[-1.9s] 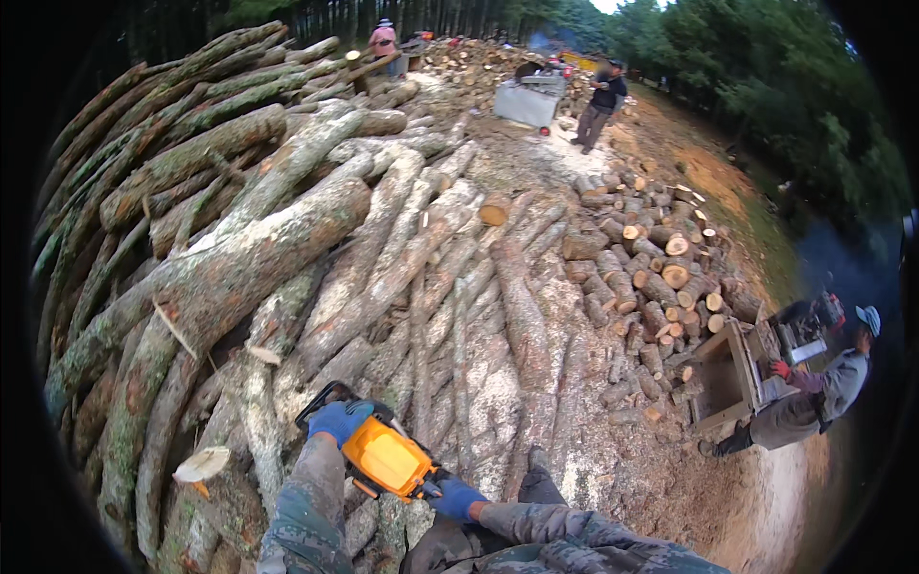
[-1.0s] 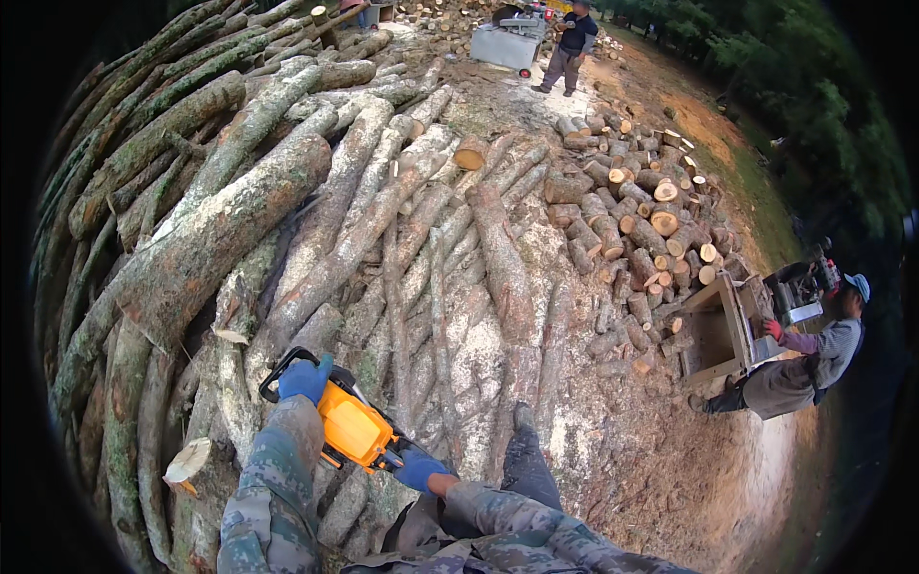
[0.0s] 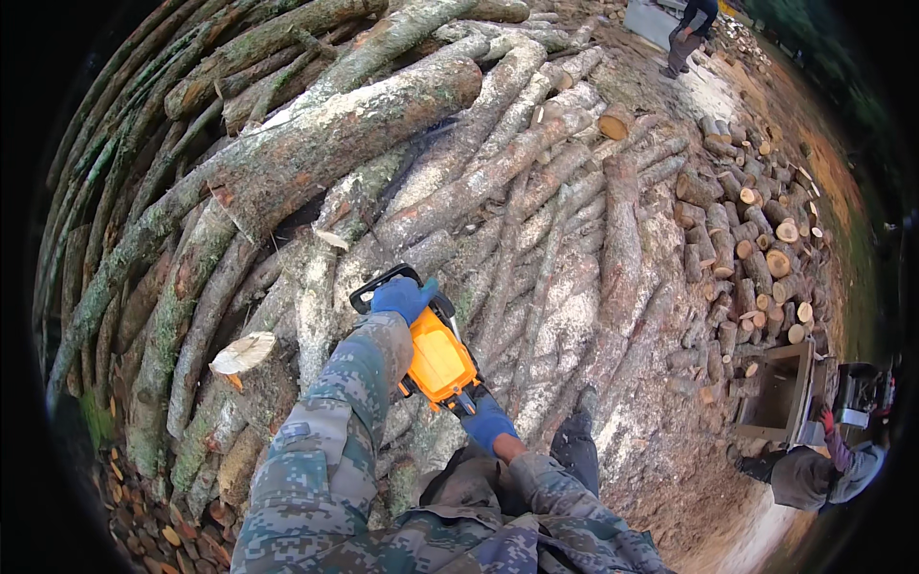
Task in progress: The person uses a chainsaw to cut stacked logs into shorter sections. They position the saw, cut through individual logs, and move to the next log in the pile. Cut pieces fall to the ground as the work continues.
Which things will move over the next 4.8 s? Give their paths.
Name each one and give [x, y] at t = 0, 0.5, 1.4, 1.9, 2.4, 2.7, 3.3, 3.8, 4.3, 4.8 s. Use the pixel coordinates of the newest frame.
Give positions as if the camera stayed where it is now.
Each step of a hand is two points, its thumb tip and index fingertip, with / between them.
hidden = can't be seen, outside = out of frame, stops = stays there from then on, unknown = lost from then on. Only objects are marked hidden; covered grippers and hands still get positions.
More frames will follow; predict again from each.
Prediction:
orange chainsaw: [437, 356] [430, 345] [429, 343] [444, 364] [440, 365] [439, 364] [430, 354] [419, 341] [438, 354] [456, 372]
left hand: [435, 283]/[412, 296] [426, 271]/[404, 285] [425, 269]/[404, 281] [442, 302]/[422, 318] [443, 308]/[424, 325] [442, 311]/[425, 326] [432, 297]/[412, 313] [419, 280]/[400, 295] [438, 304]/[423, 318] [457, 313]/[437, 328]
right hand: [460, 413]/[469, 399] [456, 404]/[469, 392] [450, 410]/[471, 394] [468, 415]/[474, 393] [461, 407]/[467, 399] [457, 404]/[465, 392] [454, 401]/[460, 391] [442, 394]/[454, 381] [457, 393]/[463, 385] [481, 423]/[490, 404]

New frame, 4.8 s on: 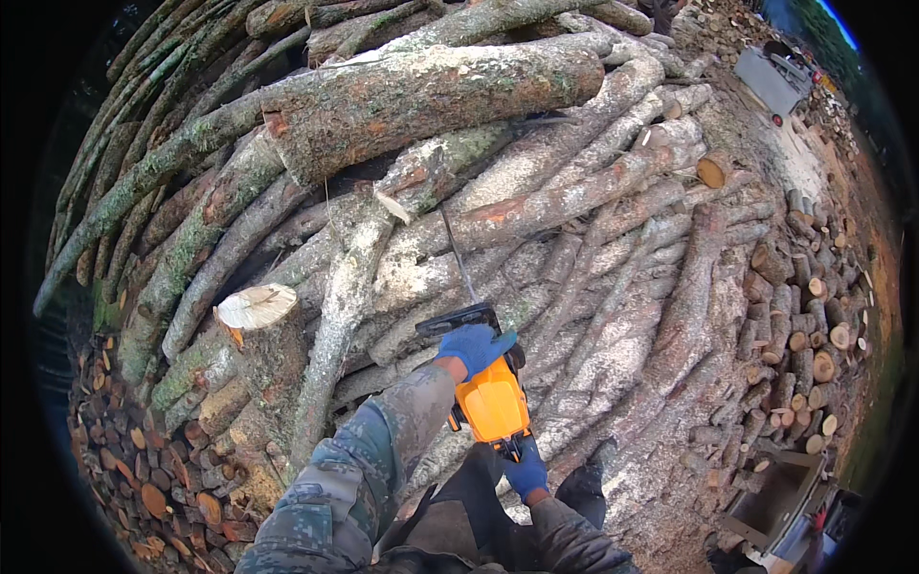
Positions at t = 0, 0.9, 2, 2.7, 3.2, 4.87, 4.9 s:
orange chainsaw: [491, 399] [494, 454] [471, 276] [471, 274] [476, 279] stops
left hand: [517, 339]/[487, 345] [482, 411]/[463, 408] [452, 203]/[432, 230] [442, 202]/[431, 230] [445, 207]/[435, 233] stops
right hand: [498, 458]/[514, 438] [524, 490]/[536, 468] [514, 311]/[513, 295] [500, 315]/[497, 300] [507, 320]/[504, 307] [523, 330]/[518, 307] [523, 330]/[518, 308]

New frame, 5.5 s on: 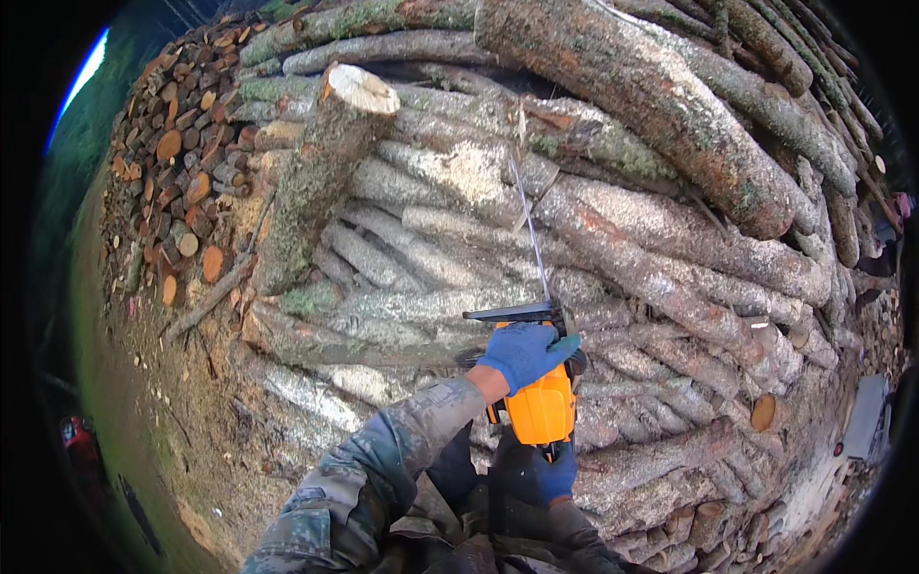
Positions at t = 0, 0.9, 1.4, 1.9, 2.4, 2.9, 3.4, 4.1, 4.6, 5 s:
orange chainsaw: [540, 402] [508, 457] [412, 466] [389, 467] [441, 447] [459, 439] [534, 474] [582, 367] [582, 341] [579, 343]
long reddish-barked log: [663, 291] [663, 291] [649, 277] [641, 345] [671, 415] [676, 426] stops
left hand: [575, 345]/[542, 351] [498, 422]/[481, 433] [344, 431]/[355, 453] [314, 451]/[332, 469] [379, 400]/[376, 424] [433, 390]/[420, 404] [564, 456]/[548, 445] [639, 328]/[606, 317] [633, 296]/[612, 287] [633, 295]/[610, 288]
right hand: [536, 447]/[547, 440] [532, 498]/[540, 479] [653, 234]/[664, 235] [560, 332]/[578, 329] [553, 413]/[565, 413] [535, 457]/[540, 442] [525, 513]/[542, 497] [551, 424]/[561, 420] [550, 398]/[561, 398] [542, 400]/[555, 395]

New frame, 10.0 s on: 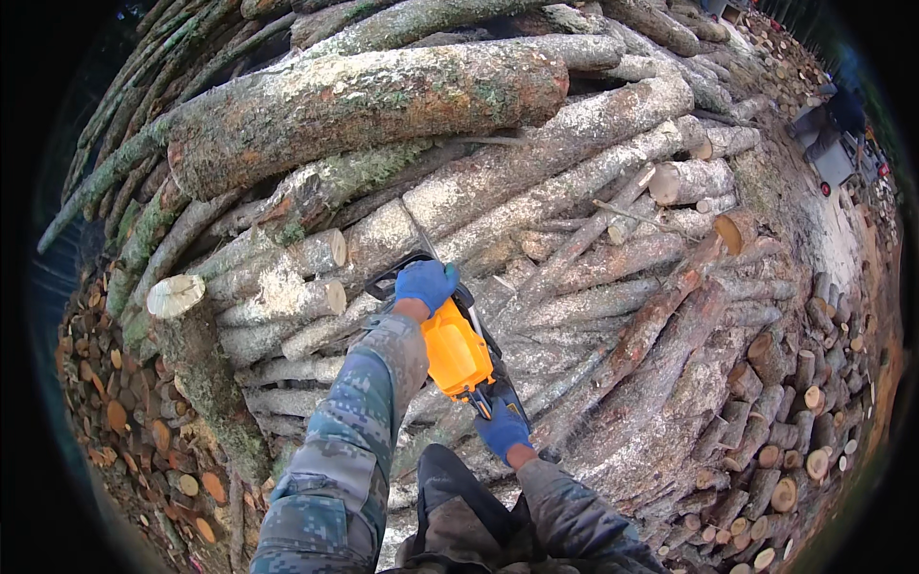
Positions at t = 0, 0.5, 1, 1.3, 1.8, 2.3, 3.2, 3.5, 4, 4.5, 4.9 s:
orange chainsaw: [452, 347] [469, 359] [461, 350] [450, 341] [470, 360] [449, 339] [446, 335] [457, 346] [444, 336] [464, 357] [479, 376]
left hand: [455, 268]/[439, 279] [469, 284]/[453, 297] [461, 273]/[443, 283] [452, 259]/[435, 271] [471, 286]/[454, 298] [452, 258]/[434, 270] [446, 257]/[430, 268] [457, 272]/[441, 284] [446, 258]/[431, 268] [464, 287]/[451, 297] [482, 303]/[467, 314]
right hand: [475, 420]/[494, 400] [485, 423]/[499, 406] [481, 421]/[496, 408] [473, 417]/[491, 408] [486, 424]/[500, 406] [472, 414]/[490, 403] [470, 414]/[492, 391] [477, 420]/[496, 400] [467, 413]/[489, 392] [484, 421]/[502, 400] [501, 442]/[514, 424]

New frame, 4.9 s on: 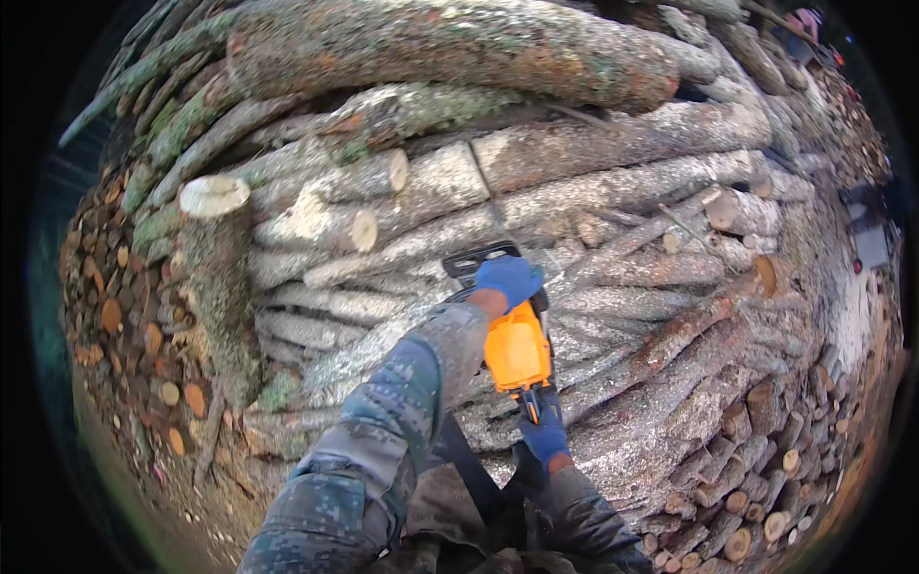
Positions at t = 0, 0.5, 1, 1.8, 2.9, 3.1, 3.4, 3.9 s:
orange chainsaw: [515, 347] [532, 412] [542, 473] [270, 454] [296, 521] [267, 509] [231, 511] [241, 503]
thick mossy log with a slanted cut end: [223, 298] [223, 298] [223, 298] [223, 298] [223, 298] [234, 292] [238, 313] [254, 343]
left hand: [542, 274]/[521, 280] [564, 343]/[537, 349] [521, 451]/[518, 452] [258, 472]/[265, 472] [284, 542]/[285, 536] [255, 530]/[257, 525] [216, 534]/[219, 531] [224, 513]/[226, 505]
right hand: [518, 419]/[533, 403] [539, 480]/[554, 462] [603, 485]/[599, 459] [216, 306]/[210, 281] [209, 224]/[221, 198] [223, 164]/[241, 136] [223, 181]/[247, 157] [307, 314]/[322, 305]

